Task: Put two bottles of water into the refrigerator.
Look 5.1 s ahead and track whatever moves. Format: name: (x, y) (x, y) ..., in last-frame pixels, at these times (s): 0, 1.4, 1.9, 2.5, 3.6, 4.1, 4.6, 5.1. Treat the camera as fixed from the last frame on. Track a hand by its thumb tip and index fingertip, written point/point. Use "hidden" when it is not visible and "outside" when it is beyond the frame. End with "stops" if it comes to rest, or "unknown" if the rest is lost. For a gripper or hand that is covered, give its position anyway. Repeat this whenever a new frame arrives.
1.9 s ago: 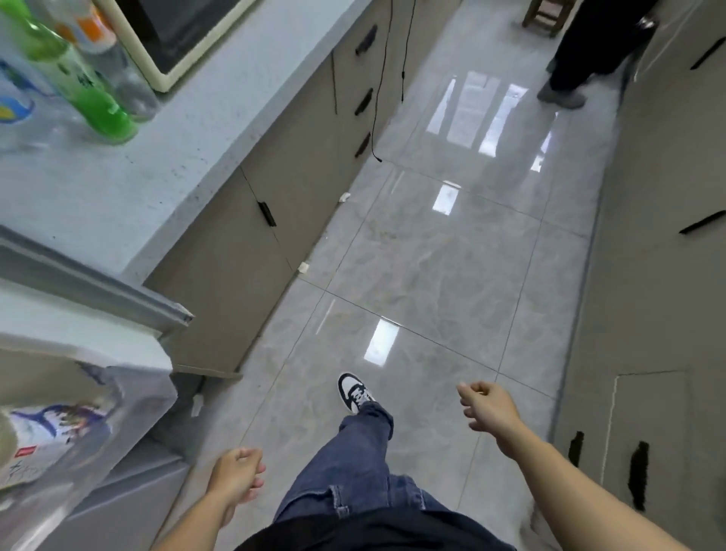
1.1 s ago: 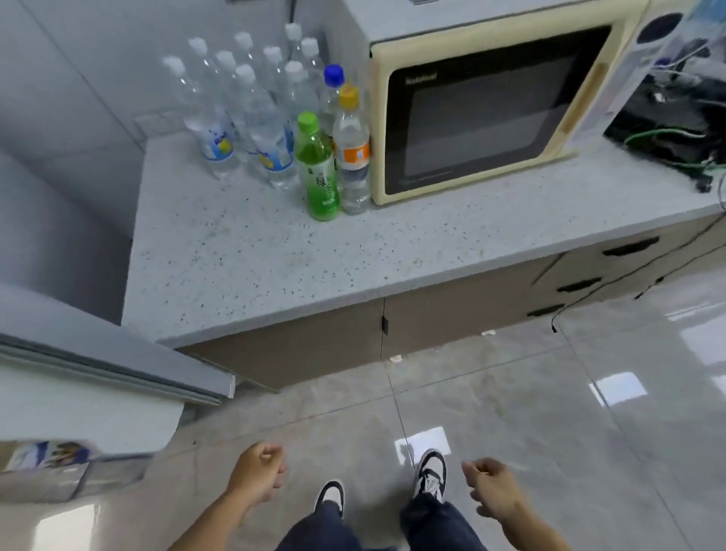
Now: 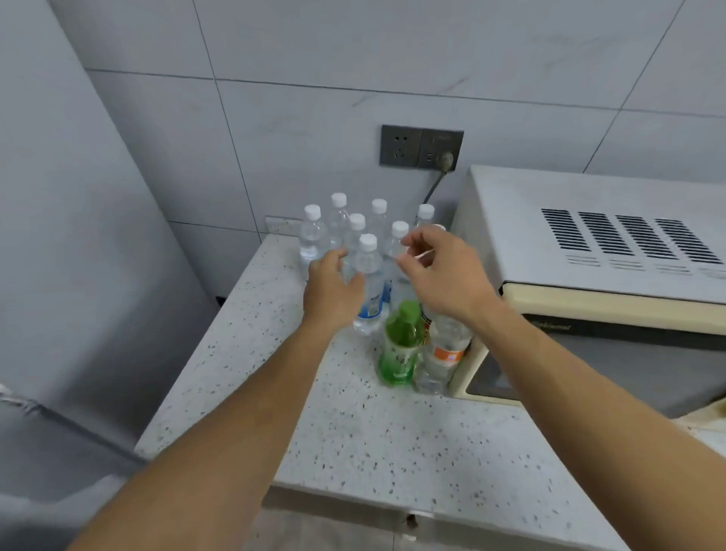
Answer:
clear water bottle with blue label: (368, 284) (273, 369) (264, 367) (267, 385) outside outside outside outside
clear water bottle with blue label: hidden (331, 342) (328, 354) (346, 375) outside outside outside outside
left hand: (362, 268)/(351, 250) (277, 328)/(276, 318) (284, 379)/(247, 354) (289, 410)/(261, 383) outside unknown
right hand: (399, 254)/(400, 246) (327, 311)/(319, 308) (315, 380)/(334, 339) (324, 394)/(339, 366) outside unknown

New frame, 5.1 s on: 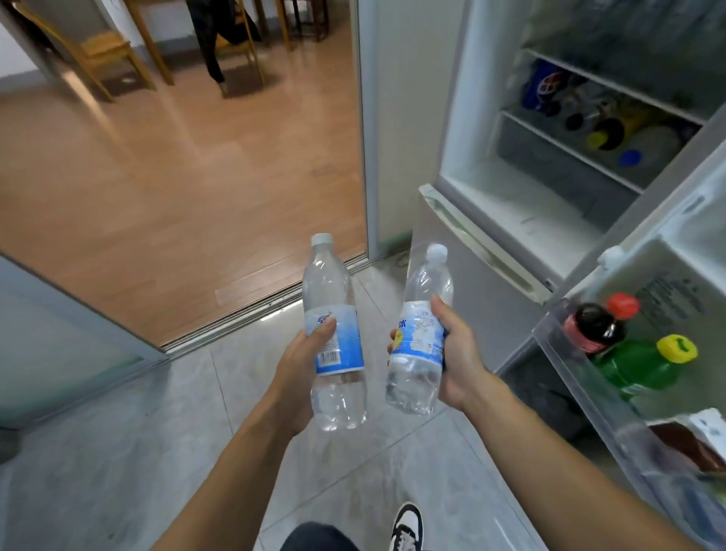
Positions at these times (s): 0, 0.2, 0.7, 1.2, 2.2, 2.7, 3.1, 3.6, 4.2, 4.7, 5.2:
clear water bottle with blue label: (332, 335) (338, 271) (337, 138) (399, 61) outside outside outside outside outside outside hidden
clear water bottle with blue label: (420, 332) (414, 284) (395, 170) (467, 115) (664, 10) outside outside (678, 1) outside outside hidden
left hand: (336, 322)/(346, 326) (345, 269)/(354, 279) (354, 148)/(373, 166) (421, 80)/(433, 92) outside outside (639, 16)/outside (644, 11)/outside (602, 25)/(610, 10) (595, 33)/(600, 43) (531, 221)/(511, 241)
right hand: (424, 300)/(397, 326) (421, 262)/(397, 286) (412, 165)/(402, 186) (474, 116)/(489, 126) (654, 11)/(697, 8) outside (651, 16)/(715, 0) (653, 32)/(701, 22) (653, 29)/(671, 25) (642, 46)/(635, 52) (548, 295)/(502, 312)

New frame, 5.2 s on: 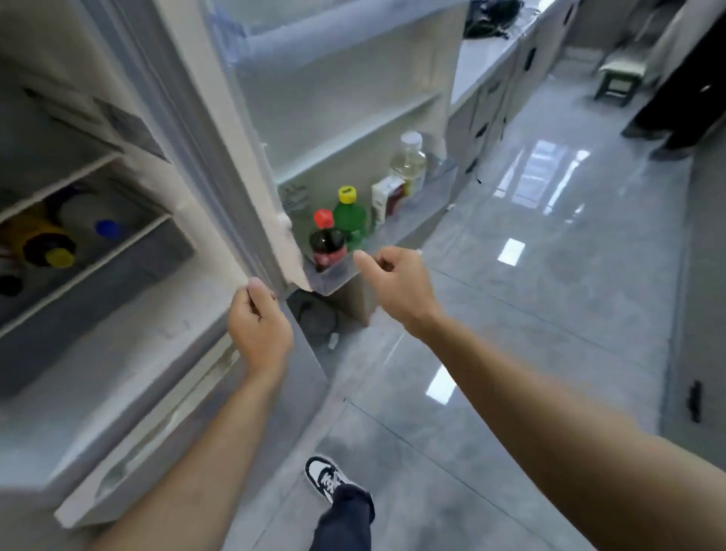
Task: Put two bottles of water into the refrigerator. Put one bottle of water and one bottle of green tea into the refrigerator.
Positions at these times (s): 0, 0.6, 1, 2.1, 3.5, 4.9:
clear water bottle with pale blue label: hidden hidden hidden hidden (338, 45) (326, 55)
left hand: (251, 283)/(272, 304) (368, 418)/(367, 426) (393, 374)/(393, 381) (465, 293)/(468, 297) (464, 175)/(469, 177) (320, 37)/(305, 27)
right hand: (358, 251)/(385, 282) (579, 430)/(577, 437) (607, 494)/(602, 504) (622, 242)/(625, 245) (478, 128)/(482, 130) (376, 45)/(366, 44)

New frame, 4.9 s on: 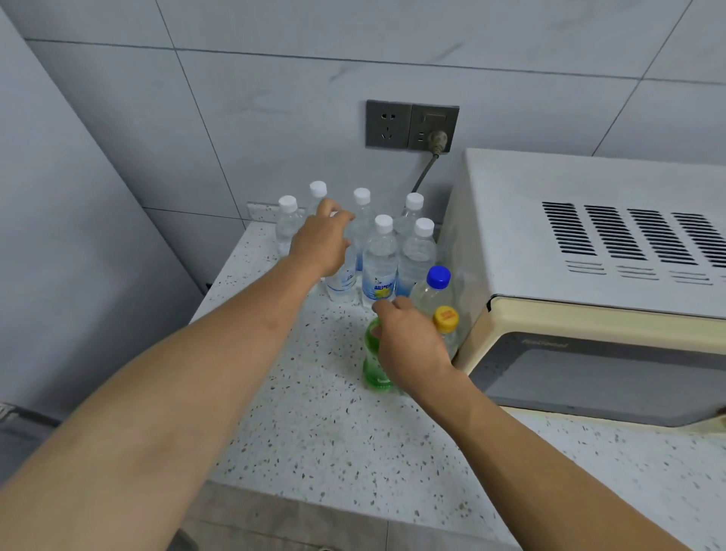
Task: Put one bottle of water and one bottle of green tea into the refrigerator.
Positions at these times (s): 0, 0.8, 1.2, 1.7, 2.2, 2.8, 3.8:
clear water bottle with pale blue label: (339, 264) (297, 384) (288, 382) (286, 392) outside outside hidden
green tea bottle: (378, 358) (376, 387) (379, 388) (387, 391) (375, 488) outside outside
left hand: (345, 239)/(347, 212) (310, 350)/(300, 331) (320, 401)/(282, 360) (311, 424)/(288, 386) outside outside unknown
right hand: (383, 327)/(377, 308) (365, 366)/(367, 340) (361, 413)/(384, 359) (352, 419)/(379, 378) (361, 524)/(357, 494) outside outside

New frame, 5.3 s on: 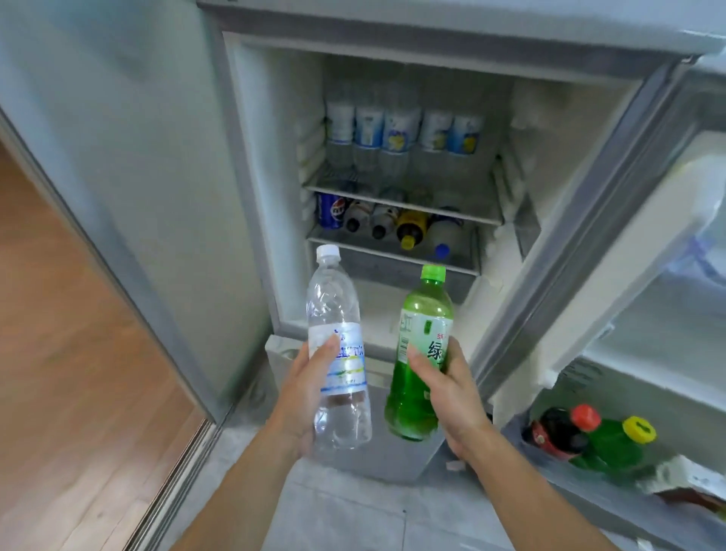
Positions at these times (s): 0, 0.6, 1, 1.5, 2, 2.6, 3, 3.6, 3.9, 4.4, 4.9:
clear water bottle with pale blue label: (337, 350) (389, 162) (402, 150) (415, 146) (420, 146) (424, 145) (426, 142) (427, 137) (427, 137) (427, 137) hidden
green tea bottle: (420, 353) (475, 170) (476, 156) (483, 147) (485, 145) (485, 142) (485, 139) (484, 136) (484, 136) (484, 136) hidden
left hand: (343, 344)/(350, 346) (403, 175)/(385, 159) (414, 155)/(399, 130) (427, 152)/(407, 121) (429, 166)/(413, 141) (425, 161)/(409, 148) (418, 158)/(404, 152) (430, 162)/(429, 158) (416, 176)/(421, 172) (454, 306)/(459, 318) (361, 500)/(354, 506)
right hand: (406, 353)/(417, 337) (450, 173)/(487, 166) (457, 150)/(491, 143) (464, 154)/(501, 143) (456, 163)/(476, 163) (466, 162)/(467, 163) (457, 162)/(474, 161) (470, 170)/(469, 165) (463, 199)/(458, 196) (491, 366)/(493, 363) outside

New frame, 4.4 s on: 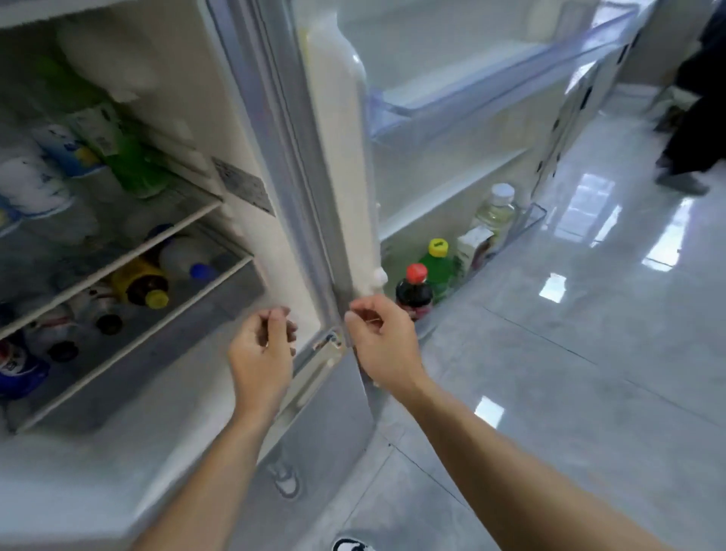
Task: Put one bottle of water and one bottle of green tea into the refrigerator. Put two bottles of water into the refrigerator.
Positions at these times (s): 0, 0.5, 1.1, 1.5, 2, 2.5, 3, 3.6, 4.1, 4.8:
clear water bottle with blue and yellow label: hidden hidden hidden hidden hidden (346, 135) (346, 135) (346, 135) (346, 135) (363, 139)
left hand: (274, 309)/(290, 314) (384, 511)/(386, 523) (454, 451)/(456, 459) (528, 385)/(533, 391) (545, 363)/(549, 371) (540, 288)/(546, 291) (532, 246)/(538, 251) (476, 143)/(472, 140) (388, 89)/(370, 90) (378, 97)/(377, 95)
right hand: (350, 316)/(349, 314) (639, 533)/(637, 537) outside outside outside (682, 261)/(686, 266) (609, 214)/(614, 217) (483, 121)/(478, 121) (398, 66)/(387, 59) (399, 86)/(392, 84)

